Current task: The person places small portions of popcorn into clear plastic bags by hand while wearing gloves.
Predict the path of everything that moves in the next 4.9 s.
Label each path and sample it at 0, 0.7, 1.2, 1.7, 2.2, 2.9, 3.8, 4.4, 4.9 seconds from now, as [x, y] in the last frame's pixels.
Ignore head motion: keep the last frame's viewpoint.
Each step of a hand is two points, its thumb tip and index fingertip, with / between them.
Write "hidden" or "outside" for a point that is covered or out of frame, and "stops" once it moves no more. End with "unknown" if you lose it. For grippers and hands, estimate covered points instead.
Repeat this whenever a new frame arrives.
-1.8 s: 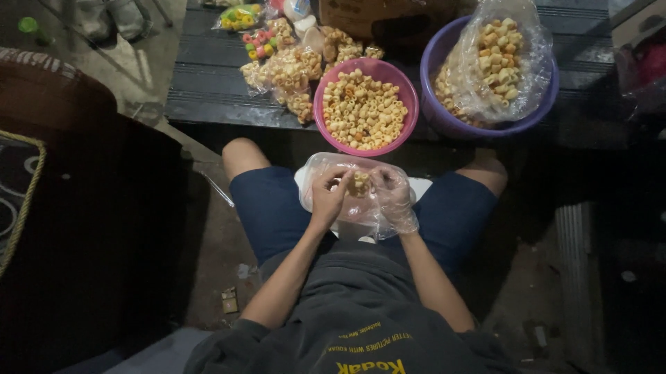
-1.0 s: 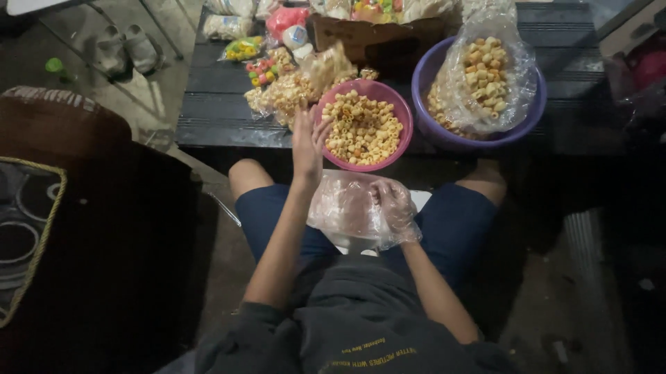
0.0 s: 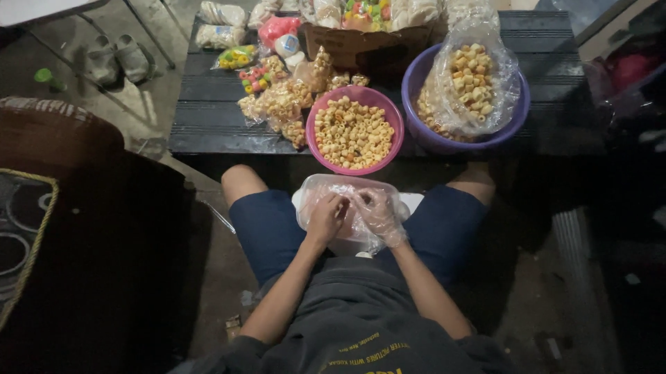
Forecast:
small clear plastic bag: hidden hidden hidden hidden [347, 197] [343, 197] [327, 194] [338, 194] [343, 196]
left hand: [346, 212]/[349, 205] [346, 205]/[350, 197] [340, 206]/[345, 194] [348, 201]/[348, 197] [346, 197]/[345, 184] [333, 192]/[333, 187] [308, 191]/[305, 176] [339, 199]/[319, 172] [344, 201]/[344, 182]
right hand: [352, 197]/[354, 198] [348, 204]/[351, 197] [349, 198]/[349, 192] [353, 204]/[355, 188] [359, 197]/[354, 189] [352, 200]/[356, 202] [342, 207]/[342, 202] stops

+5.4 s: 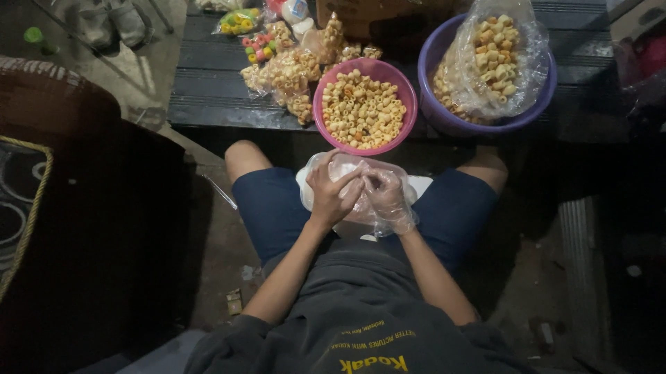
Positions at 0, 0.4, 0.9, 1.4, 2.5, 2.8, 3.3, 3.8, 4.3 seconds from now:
small clear plastic bag: [355, 175] [357, 175] [358, 176] [357, 176] [361, 183] [359, 185] [356, 194] [356, 191] [349, 188]
left hand: [362, 181]/[362, 170] [360, 183]/[362, 172] [355, 183]/[362, 174] [358, 184]/[360, 170] [362, 196]/[365, 167] [358, 193]/[364, 165] [355, 203]/[374, 177] [354, 210]/[370, 179] [359, 201]/[364, 173]
right hand: [361, 180]/[362, 175] [359, 180]/[362, 176] [356, 182]/[360, 181] [358, 180]/[359, 177] [369, 179]/[370, 180] [360, 184]/[359, 184] [349, 200]/[356, 198] [346, 191]/[357, 199] [349, 189]/[351, 192]

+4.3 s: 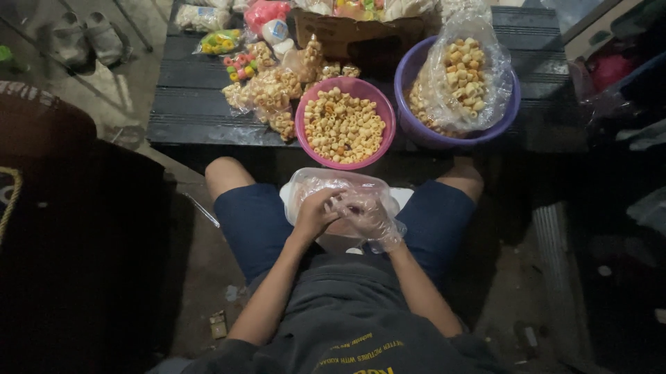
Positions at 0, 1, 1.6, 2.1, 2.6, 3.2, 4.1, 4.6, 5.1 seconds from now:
small clear plastic bag: [334, 205] [320, 194] [323, 195] [326, 196] [324, 196] [323, 197] [322, 201] [322, 197] [326, 195]
left hand: [344, 216]/[348, 189] [301, 180]/[315, 169] [344, 198]/[325, 171] [348, 195]/[328, 171] [348, 198]/[329, 171] [349, 198]/[330, 172] [299, 180]/[323, 173] [339, 197]/[324, 172] [348, 202]/[329, 174]
right hand: [334, 206]/[336, 208] [340, 146]/[341, 139] [342, 144]/[341, 134] [344, 152]/[341, 144] [337, 188]/[333, 173] [339, 188]/[329, 167] [331, 140]/[330, 140] [337, 145]/[334, 137] [335, 181]/[331, 172]

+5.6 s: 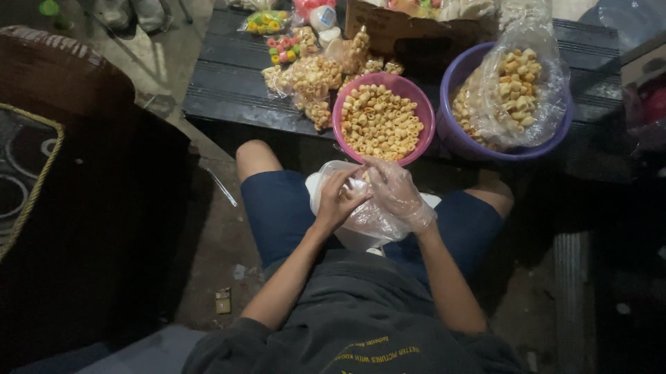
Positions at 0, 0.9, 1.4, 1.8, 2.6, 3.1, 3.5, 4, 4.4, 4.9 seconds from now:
small clear plastic bag: [354, 188] [339, 185] [346, 188] [355, 187] [353, 188] [354, 193] [359, 192] [362, 184] stops
left hand: [376, 198]/[361, 167] [332, 168]/[338, 157] [342, 170]/[349, 175] [351, 171]/[353, 184] [365, 190]/[361, 171] [377, 205]/[368, 172] [375, 205]/[368, 170] [356, 180]/[356, 167] [365, 190]/[359, 176] [365, 188]/[361, 172]
right hand: [369, 170]/[362, 159] [370, 181]/[368, 175] [366, 181]/[364, 177] [372, 187]/[377, 183] [382, 188]/[384, 183] [368, 187]/[368, 171] [370, 195]/[379, 189] [380, 197]/[387, 191] [377, 195]/[385, 186] [377, 187]/[384, 172]

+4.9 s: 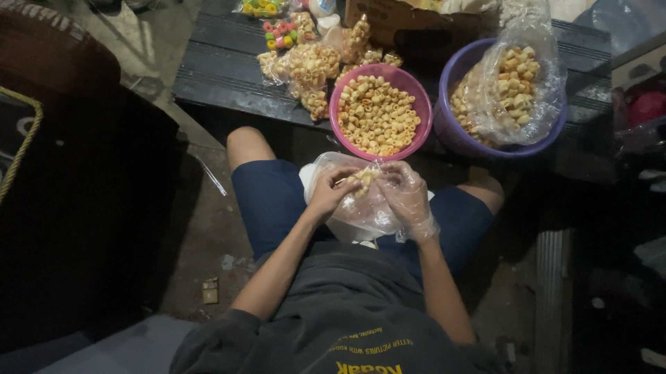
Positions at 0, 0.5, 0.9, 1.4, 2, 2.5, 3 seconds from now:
small clear plastic bag: [362, 182] [358, 190] [353, 201] [341, 191] [346, 193] [340, 185] [345, 185]
left hand: [361, 183]/[357, 167] [360, 184]/[361, 175] [352, 179]/[360, 182] [330, 162]/[353, 171] [348, 182]/[352, 162] [362, 194]/[352, 165] [368, 190]/[353, 162]
right hand: [374, 183]/[382, 168] [369, 185]/[373, 166] [362, 193]/[362, 171] [371, 154]/[375, 140] [362, 126]/[362, 120] [374, 128]/[371, 123] [361, 174]/[356, 164]

